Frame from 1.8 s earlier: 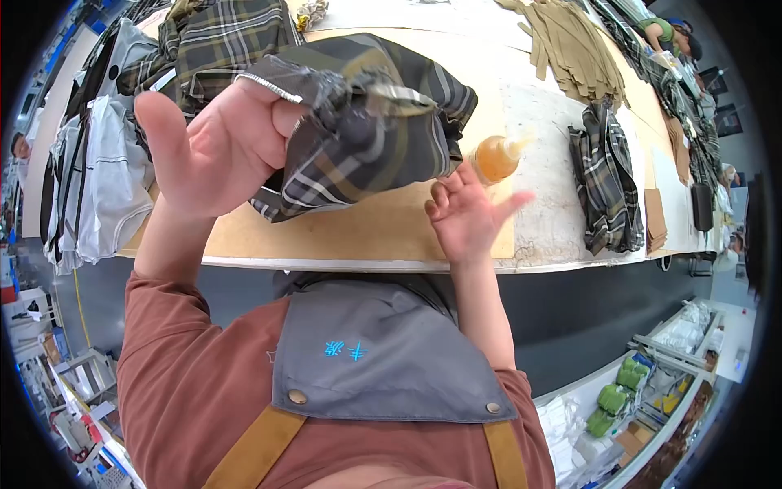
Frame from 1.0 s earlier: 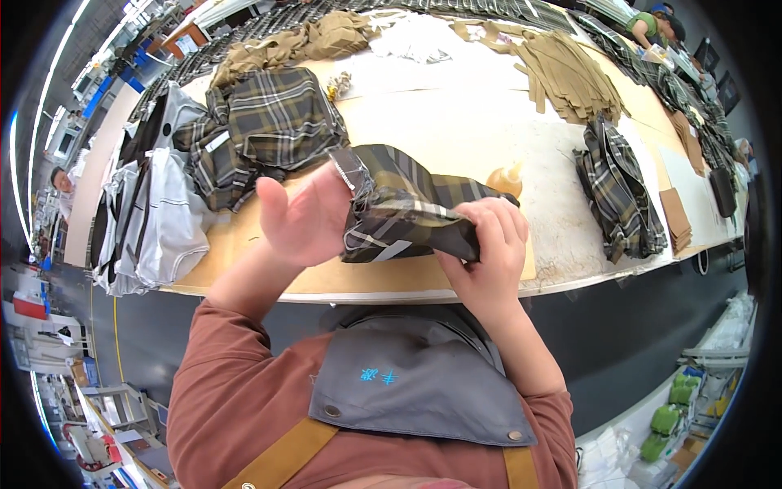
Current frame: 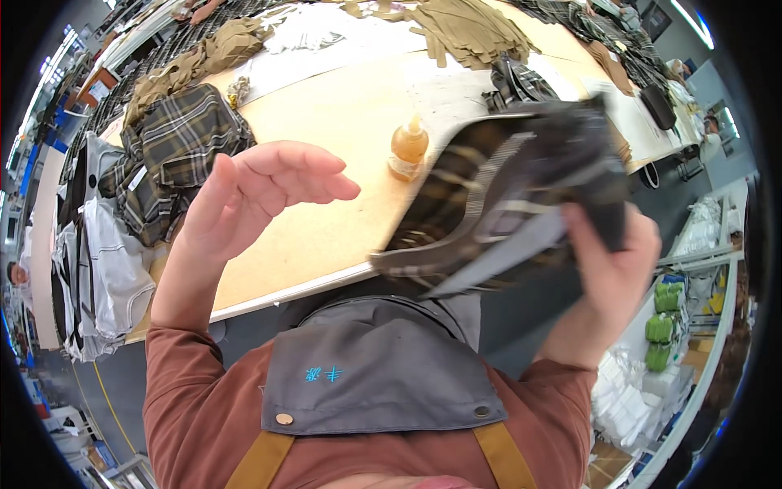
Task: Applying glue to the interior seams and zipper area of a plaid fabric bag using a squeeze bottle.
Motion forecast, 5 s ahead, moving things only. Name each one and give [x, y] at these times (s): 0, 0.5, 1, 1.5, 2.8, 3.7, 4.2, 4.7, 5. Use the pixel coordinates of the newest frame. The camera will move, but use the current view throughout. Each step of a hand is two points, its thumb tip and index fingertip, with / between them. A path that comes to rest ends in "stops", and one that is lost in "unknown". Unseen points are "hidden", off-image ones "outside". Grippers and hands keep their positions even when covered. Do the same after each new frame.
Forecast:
plaid zipper bag with white strip: [507, 202] [601, 145] [520, 125] [511, 127] [497, 132] [505, 130] [508, 130] [524, 129] [521, 127]
left hand: [208, 150]/[329, 161] [379, 204]/[388, 201] [393, 217]/[403, 214] [489, 120]/[471, 121] [462, 62]/[461, 62] [476, 67]/[471, 58] [476, 76]/[459, 59] [517, 136]/[510, 119] [534, 178]/[537, 160]
right hand: [572, 212]/[577, 199] [655, 117]/[653, 116] [567, 142]/[570, 146] [538, 171]/[539, 156] [517, 196]/[522, 182] [538, 179]/[541, 168] [539, 181]/[545, 170] [537, 177]/[563, 177] [529, 217]/[539, 219]

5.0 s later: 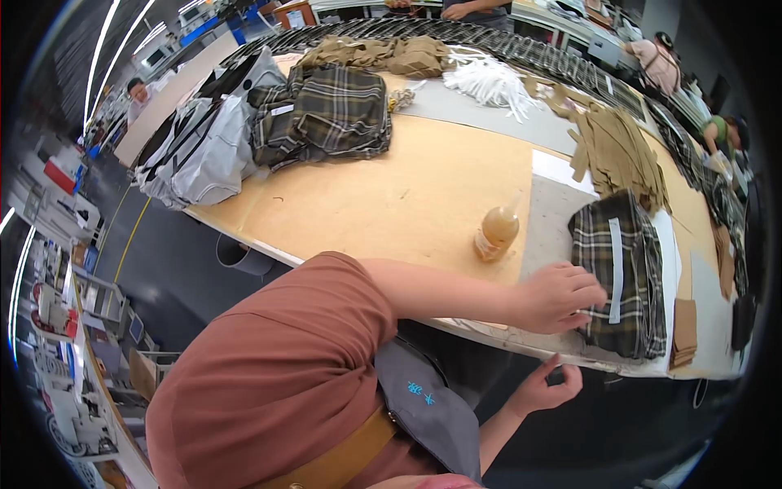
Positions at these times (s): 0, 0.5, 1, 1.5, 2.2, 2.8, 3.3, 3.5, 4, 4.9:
plaid zipper bag with white strip: [342, 108] [342, 108] [317, 106] [365, 214] [355, 210] [354, 209] [354, 233] [388, 196] [383, 197] [385, 214]
dark plaid fabric bag: hidden hidden [352, 130] [352, 130] [298, 76] [311, 116] stops
left hand: [583, 320]/[596, 304] [318, 112]/[300, 98] [290, 90]/[286, 83] [315, 190]/[313, 187] [267, 69]/[269, 57] [295, 111]/[298, 90] [372, 210]/[380, 206] [376, 153]/[382, 149] [292, 194]/[303, 180] [416, 202]/[416, 196]
right hand: [560, 357]/[567, 365] [490, 299]/[494, 298] [497, 299]/[500, 300] [486, 291]/[494, 288] [392, 269]/[370, 246] [382, 268]/[366, 251] [384, 276]/[373, 255] [411, 228]/[404, 206] [406, 255]/[394, 228] [377, 262]/[387, 241]

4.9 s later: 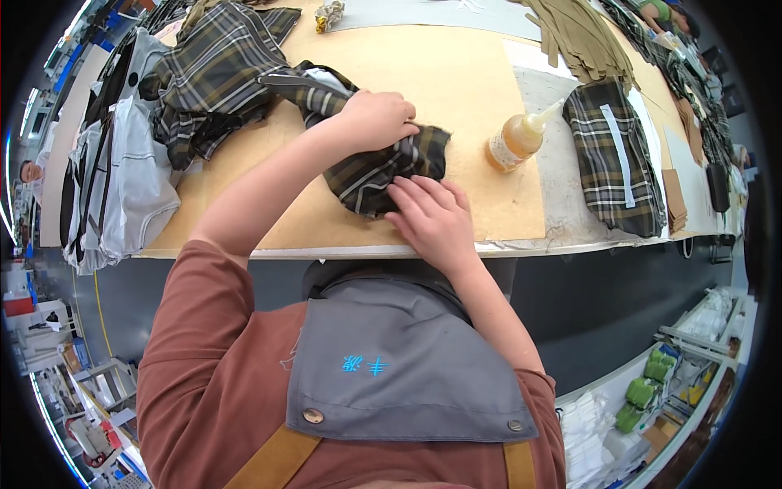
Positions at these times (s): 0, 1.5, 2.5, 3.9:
plaid zipper bag with white strip: [373, 153] [343, 152] [351, 160] [382, 211]
left hand: [408, 127]/[401, 119] [370, 207]/[381, 196] [353, 204]/[345, 187] [378, 195]/[410, 188]
right hand: [396, 216]/[401, 187] [405, 231]/[420, 211] [424, 217]/[428, 210] [447, 195]/[446, 180]

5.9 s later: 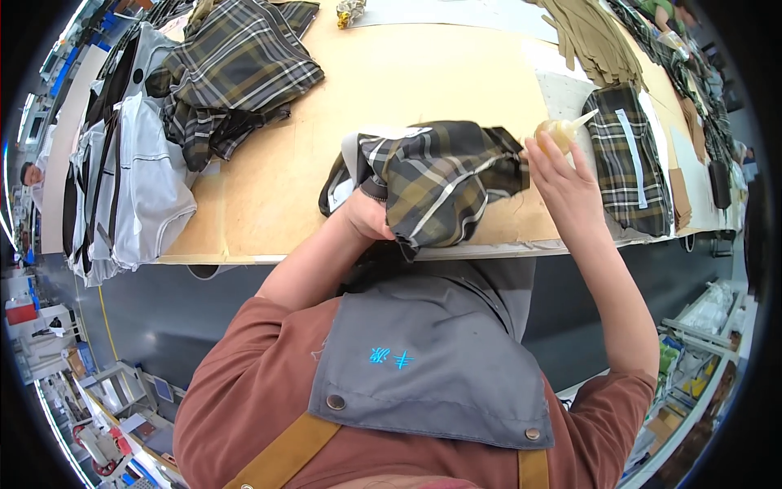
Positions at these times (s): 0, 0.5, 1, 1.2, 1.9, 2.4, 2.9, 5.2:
plaid zipper bag with white strip: [428, 181] [446, 159] [462, 165] [477, 150] [475, 168] [477, 165] [477, 178] hidden
amber glue squeeze bottle: [553, 138] [574, 136] [655, 288] [656, 306] [648, 296] [636, 288] [639, 292] [602, 259]
left hand: [393, 217]/[444, 152] [402, 244]/[449, 187] [443, 186]/[477, 145] [453, 210]/[491, 137] [449, 226]/[478, 156] [455, 220]/[480, 144] [465, 226]/[489, 175] unknown
right hand: [543, 191]/[533, 158] [582, 152]/[579, 118] [646, 372]/[675, 239] [637, 394]/[677, 249] [644, 374]/[663, 244] [643, 372]/[647, 227] [655, 348]/[641, 240] [635, 291]/[581, 215]

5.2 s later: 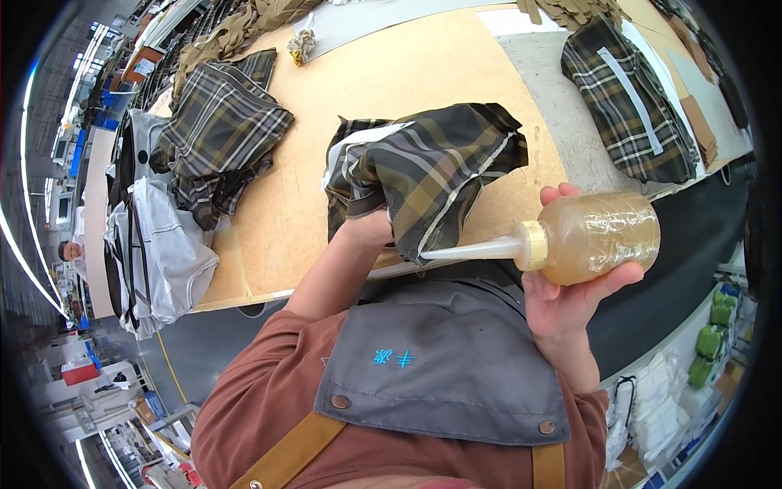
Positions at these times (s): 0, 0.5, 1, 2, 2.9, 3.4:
plaid zipper bag with white strip: hidden hidden [419, 172] [429, 198] [427, 188] [424, 189]
amber glue squeeze bottle: [595, 237] [602, 232] [594, 244] [625, 249] [639, 283] [635, 268]
right hand: [645, 269]/[568, 187] [648, 268]/[575, 181] [642, 274]/[562, 192] [662, 290]/[603, 191] [659, 343]/[644, 221] [666, 320]/[636, 214]

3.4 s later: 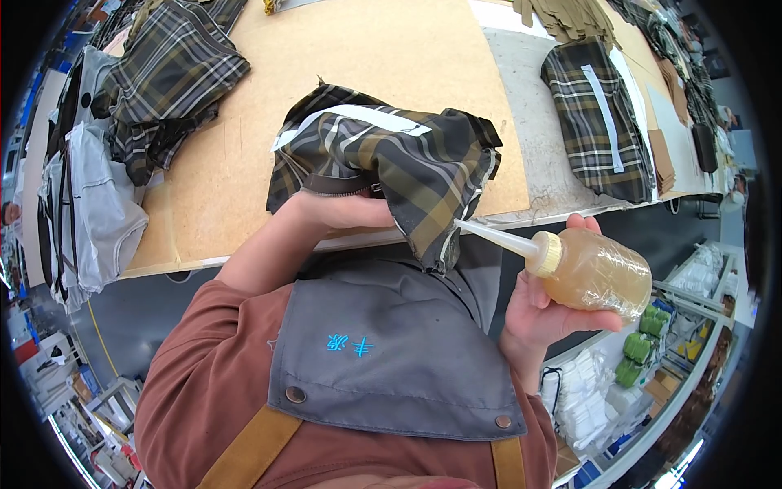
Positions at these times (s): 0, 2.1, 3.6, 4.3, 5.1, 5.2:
plaid zipper bag with white strip: [391, 161] hidden [394, 163] [388, 159] [378, 139] [380, 142]
amber glue squeeze bottle: [593, 274] [594, 272] [596, 260] [580, 264] [649, 239] [653, 243]
right hand: [621, 326]/[596, 224] [623, 321]/[589, 218] [631, 304]/[590, 210] [618, 307]/[570, 211] [676, 290]/[640, 184] [680, 299]/[643, 182]

